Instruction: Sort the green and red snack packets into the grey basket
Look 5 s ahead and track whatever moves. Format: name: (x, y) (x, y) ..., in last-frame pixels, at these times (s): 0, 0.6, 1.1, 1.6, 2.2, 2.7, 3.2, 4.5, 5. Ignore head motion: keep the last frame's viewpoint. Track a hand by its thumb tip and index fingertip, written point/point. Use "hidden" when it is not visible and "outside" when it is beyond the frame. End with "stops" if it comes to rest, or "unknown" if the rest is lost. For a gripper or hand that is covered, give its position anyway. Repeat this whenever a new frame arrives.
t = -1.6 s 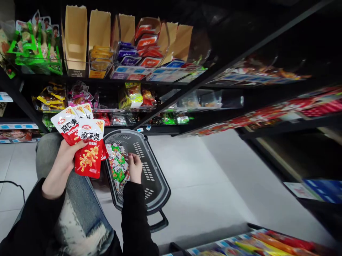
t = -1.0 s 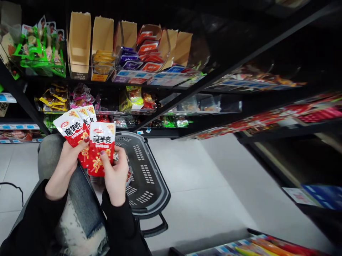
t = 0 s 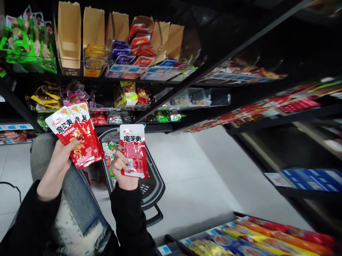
stack of red and white snack packets: (76, 134) (77, 134) (76, 134) (82, 138) (84, 140) (85, 140) (84, 140) (89, 142) (86, 142)
red and white snack packet: (134, 151) (132, 156) (149, 162) hidden hidden hidden hidden hidden hidden
red and white snack packet: hidden hidden hidden hidden hidden (95, 141) (152, 144) hidden hidden
left hand: (82, 138)/(78, 132) (82, 138)/(78, 133) (82, 137)/(78, 132) (87, 142)/(83, 135) (79, 136)/(83, 137) (89, 145)/(85, 137) (88, 142)/(82, 138) (92, 147)/(86, 140) (92, 149)/(88, 139)
right hand: (125, 148)/(125, 153) (140, 158)/(138, 162) (141, 156)/(136, 164) (126, 143)/(123, 145) (90, 146)/(99, 128) (106, 146)/(107, 146) (126, 146)/(128, 148) (125, 147)/(123, 149) (111, 143)/(114, 138)

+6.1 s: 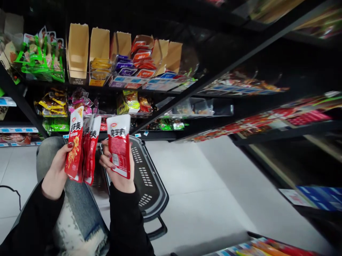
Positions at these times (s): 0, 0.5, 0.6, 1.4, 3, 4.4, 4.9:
red and white snack packet: (119, 146) (97, 139) (97, 139) hidden hidden hidden hidden
red and white snack packet: (75, 144) (82, 142) (83, 143) (103, 142) (107, 147) hidden hidden
red and white snack packet: hidden hidden hidden hidden (83, 146) (92, 145) (95, 153)
left hand: (76, 146)/(79, 141) (83, 145)/(83, 139) (83, 146)/(83, 139) (87, 141)/(85, 137) (84, 150)/(83, 141) (86, 141)/(86, 139) (89, 144)/(87, 141)
right hand: (128, 142)/(106, 144) (98, 143)/(90, 149) (100, 144)/(94, 152) (107, 148)/(113, 147) (102, 147)/(95, 151) (97, 164)/(93, 151) (100, 161)/(103, 150)

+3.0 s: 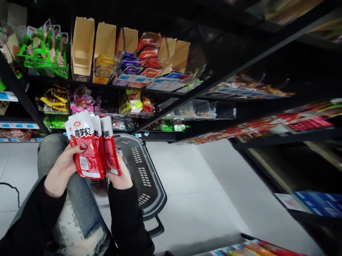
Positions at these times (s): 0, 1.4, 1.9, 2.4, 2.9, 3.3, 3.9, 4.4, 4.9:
red and white snack packet: (85, 144) (95, 144) (98, 152) (114, 147) hidden hidden hidden hidden hidden
red and white snack packet: hidden hidden hidden (86, 148) (88, 149) (89, 149) (95, 153) (99, 148) (158, 166)
left hand: (86, 148)/(85, 139) (89, 139)/(88, 137) (92, 143)/(89, 139) (89, 143)/(87, 139) (93, 143)/(92, 140) (90, 139)/(93, 140) (87, 135)/(94, 143) (84, 134)/(90, 139) (85, 136)/(88, 141)
right hand: (104, 146)/(97, 149) (99, 163)/(96, 149) (102, 160)/(106, 149) (114, 152)/(116, 153) (109, 152)/(110, 149) (97, 153)/(102, 153) (104, 152)/(103, 150) (110, 152)/(111, 153) (155, 155)/(147, 153)

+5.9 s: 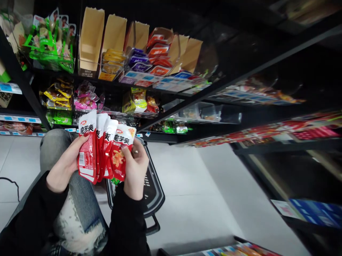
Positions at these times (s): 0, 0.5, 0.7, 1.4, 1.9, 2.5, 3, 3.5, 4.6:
red and white snack packet: hidden (92, 150) (94, 150) (112, 145) (115, 145) (101, 146) (146, 155) (117, 147) hidden
red and white snack packet: hidden hidden hidden hidden hidden hidden (94, 147) (91, 145) (138, 145)
left hand: (91, 135)/(93, 137) (99, 140)/(96, 141) (101, 142)/(98, 141) (96, 136)/(97, 139) (97, 136)/(98, 139) (96, 136)/(98, 138) (99, 141)/(97, 140) (94, 139)/(93, 137) (102, 145)/(99, 136)
right hand: (122, 145)/(127, 138) (115, 143)/(107, 145) (105, 150)/(113, 144) (113, 149)/(117, 149) (121, 149)/(125, 152) (96, 156)/(98, 150) (148, 153)/(149, 155) (117, 146)/(115, 146) (134, 159)/(139, 150)

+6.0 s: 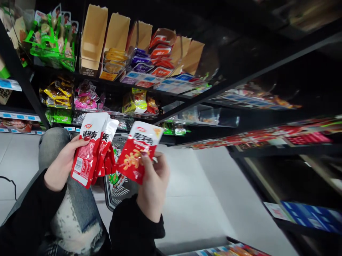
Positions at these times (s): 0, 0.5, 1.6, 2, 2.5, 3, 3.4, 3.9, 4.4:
red and white snack packet: (88, 149) (91, 150) (108, 148) (108, 148) (144, 150) hidden hidden hidden hidden
red and white snack packet: hidden hidden hidden hidden (93, 149) (93, 150) (96, 149) (102, 149) (124, 152)
left hand: (91, 142)/(91, 135) (94, 146)/(93, 136) (100, 141)/(99, 138) (98, 140)/(98, 137) (94, 139)/(94, 135) (94, 142)/(94, 136) (98, 141)/(97, 139) (99, 140)/(98, 136) (97, 138)/(96, 135)
right hand: (142, 153)/(145, 157) (116, 146)/(109, 153) (108, 153)/(110, 144) (106, 150)/(117, 141) (148, 150)/(149, 150) (115, 147)/(109, 143) (116, 149)/(118, 148) (106, 150)/(111, 158) (132, 150)/(136, 159)

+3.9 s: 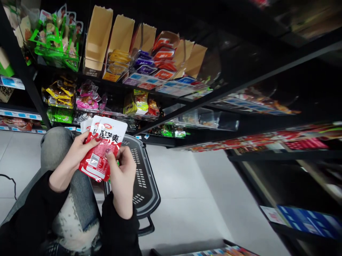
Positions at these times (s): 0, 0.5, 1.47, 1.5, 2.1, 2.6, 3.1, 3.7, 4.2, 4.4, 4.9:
stack of red and white snack packets: (96, 146) (98, 148) (93, 149) (93, 149) (101, 153) (102, 153) (98, 148) (94, 144) (101, 155) (104, 156) (98, 157)
red and white snack packet: (105, 149) (126, 153) (114, 151) (115, 153) hidden hidden hidden hidden hidden hidden hidden
red and white snack packet: hidden (100, 149) (93, 149) (94, 150) (102, 155) (102, 154) (128, 166) (102, 156) (135, 158) (127, 156) hidden
right hand: (110, 150)/(114, 158) (135, 151)/(139, 160) (109, 154)/(125, 143) (112, 154)/(126, 144) (126, 148)/(117, 141) (109, 150)/(117, 151) (135, 164)/(137, 146) (110, 151)/(116, 141) (147, 153)/(153, 149) (132, 151)/(136, 146) (120, 148)/(116, 143)

